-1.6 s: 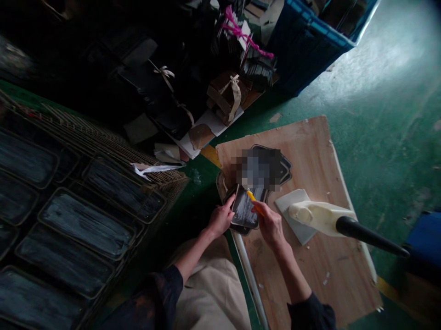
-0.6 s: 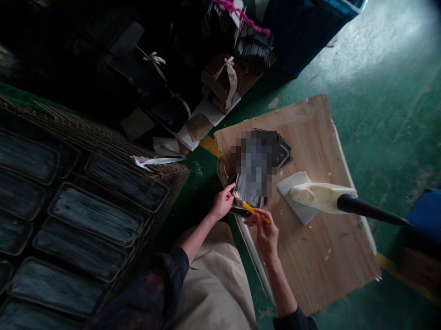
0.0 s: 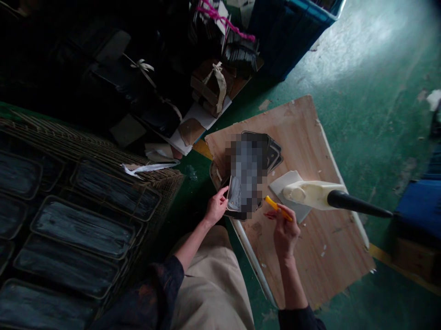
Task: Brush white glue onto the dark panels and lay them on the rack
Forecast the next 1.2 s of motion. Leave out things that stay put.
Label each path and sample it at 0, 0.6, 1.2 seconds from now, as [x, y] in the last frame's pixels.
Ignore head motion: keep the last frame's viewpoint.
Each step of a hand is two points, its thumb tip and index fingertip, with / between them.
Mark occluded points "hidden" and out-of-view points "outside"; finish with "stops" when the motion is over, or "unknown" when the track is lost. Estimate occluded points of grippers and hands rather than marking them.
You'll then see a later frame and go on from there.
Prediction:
yellow-handled glue brush: [274, 204] [263, 209] [265, 188]
left hand: [228, 200]/[229, 187] [229, 201]/[229, 188] [230, 201]/[228, 196]
right hand: [280, 211]/[280, 206] [268, 215]/[266, 212] [270, 187]/[268, 186]

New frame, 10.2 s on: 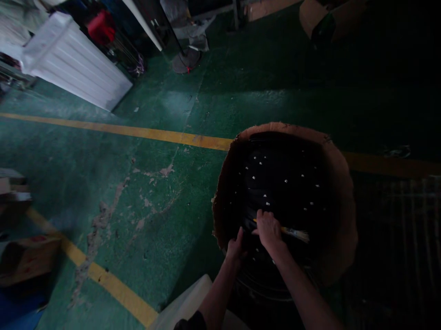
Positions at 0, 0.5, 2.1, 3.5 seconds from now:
yellow-handled glue brush: [284, 230] [267, 254] [260, 287] hidden
left hand: [241, 227]/[249, 239] [242, 233]/[241, 235] [238, 251]/[231, 244] unknown
right hand: [256, 229]/[259, 218] [240, 250]/[243, 248] [238, 271]/[236, 267] unknown

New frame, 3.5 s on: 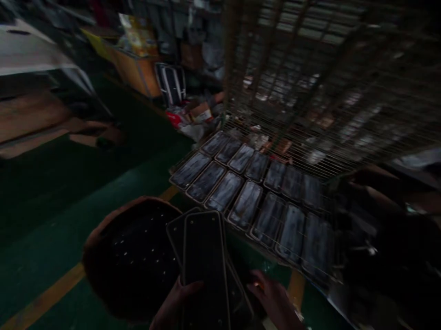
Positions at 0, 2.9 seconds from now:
yellow-handled glue brush: [279, 302] outside
stack of dark panels: [214, 275] [316, 258]
dark rounded rectangular panel: [205, 268] [319, 242]
left hand: [203, 279]/[202, 264] [299, 246]/[291, 234]
right hand: [253, 285]/[249, 275] outside

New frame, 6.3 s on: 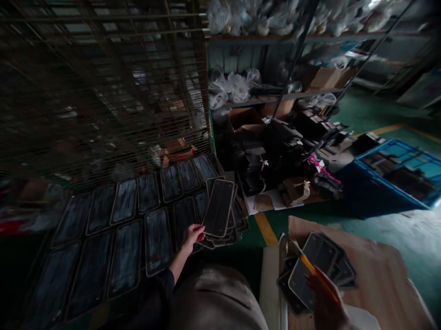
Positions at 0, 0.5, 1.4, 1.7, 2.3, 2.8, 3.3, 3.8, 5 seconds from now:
yellow-handled glue brush: [309, 265] [222, 195] [215, 223] [216, 211] [213, 204] [211, 187] [208, 196] [204, 212] [219, 216]
left hand: [207, 226]/[202, 227] [200, 223]/[197, 226] stops
right hand: [315, 284]/[318, 269] [224, 199]/[223, 195] [220, 227]/[216, 223] [220, 216]/[217, 213] [216, 210]/[214, 208] [214, 190]/[213, 188] [212, 197]/[209, 194] [207, 219]/[204, 216] [225, 218]/[222, 216]

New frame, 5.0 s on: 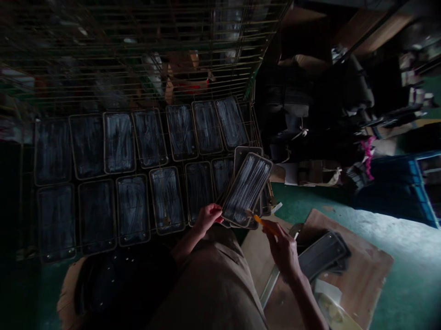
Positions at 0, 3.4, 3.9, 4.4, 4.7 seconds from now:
yellow-handled glue brush: [258, 220] hidden hidden [258, 184] [264, 159]
dark rounded rectangular panel: [247, 189] [45, 131] [40, 151] stops
left hand: [225, 211]/[221, 210] outside unknown

